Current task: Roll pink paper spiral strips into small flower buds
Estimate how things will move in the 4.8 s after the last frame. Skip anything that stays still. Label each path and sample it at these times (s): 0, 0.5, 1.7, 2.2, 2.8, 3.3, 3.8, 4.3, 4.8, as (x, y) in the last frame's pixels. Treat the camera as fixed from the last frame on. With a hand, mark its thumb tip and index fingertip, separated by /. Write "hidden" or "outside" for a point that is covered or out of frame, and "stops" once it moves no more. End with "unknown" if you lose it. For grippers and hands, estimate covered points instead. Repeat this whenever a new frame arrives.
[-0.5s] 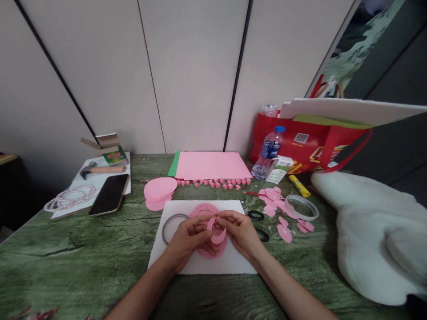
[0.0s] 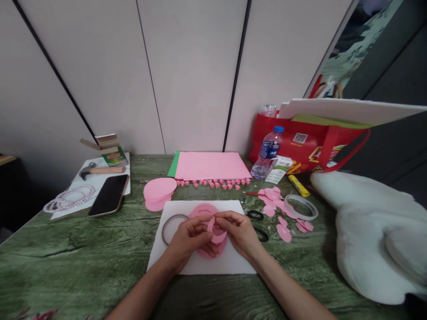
pink paper spiral strip: (216, 232) (217, 231) (217, 232) (215, 235) (212, 241) (207, 235) (209, 231) (213, 235) (212, 239)
left hand: (216, 234)/(215, 219) (217, 235)/(215, 220) (217, 235)/(218, 220) (213, 228)/(218, 224) (212, 229)/(216, 229) (204, 221)/(205, 219) (206, 223)/(206, 219) (215, 235)/(212, 221) (216, 234)/(213, 233)
right hand: (218, 221)/(217, 216) (220, 220)/(218, 215) (216, 226)/(217, 219) (213, 229)/(216, 224) (209, 236)/(214, 232) (208, 235)/(208, 226) (216, 225)/(215, 222) (217, 224)/(218, 218) (214, 228)/(211, 224)

